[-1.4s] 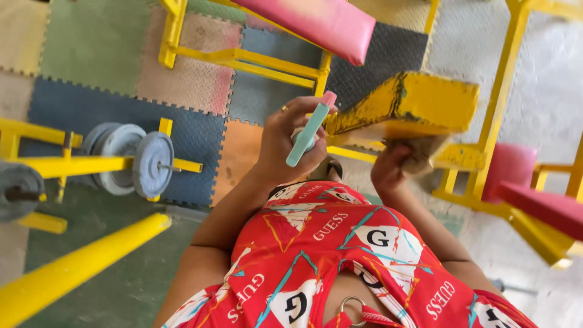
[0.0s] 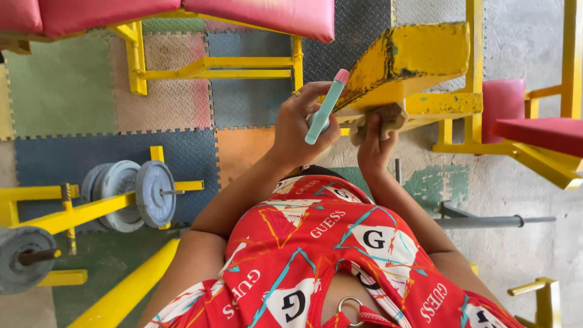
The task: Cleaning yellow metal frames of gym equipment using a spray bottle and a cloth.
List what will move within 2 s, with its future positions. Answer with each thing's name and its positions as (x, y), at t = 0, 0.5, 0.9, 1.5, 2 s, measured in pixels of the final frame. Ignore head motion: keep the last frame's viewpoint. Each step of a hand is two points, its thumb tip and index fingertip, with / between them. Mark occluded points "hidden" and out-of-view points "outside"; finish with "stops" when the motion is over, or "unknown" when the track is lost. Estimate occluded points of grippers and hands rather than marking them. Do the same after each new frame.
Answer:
spray bottle with teal and pink nozzle: (324, 111) (297, 113) (200, 138) (54, 151) outside
beige cleaning cloth: (381, 121) (379, 148) (214, 111) (78, 108) (0, 86)
left hand: (332, 120)/(334, 88) (310, 118)/(303, 90) (208, 132)/(183, 117) (68, 145)/(28, 136) outside
right hand: (377, 117)/(382, 105) (359, 145)/(378, 148) (217, 141)/(202, 119) (96, 119)/(49, 107) (23, 101)/outside

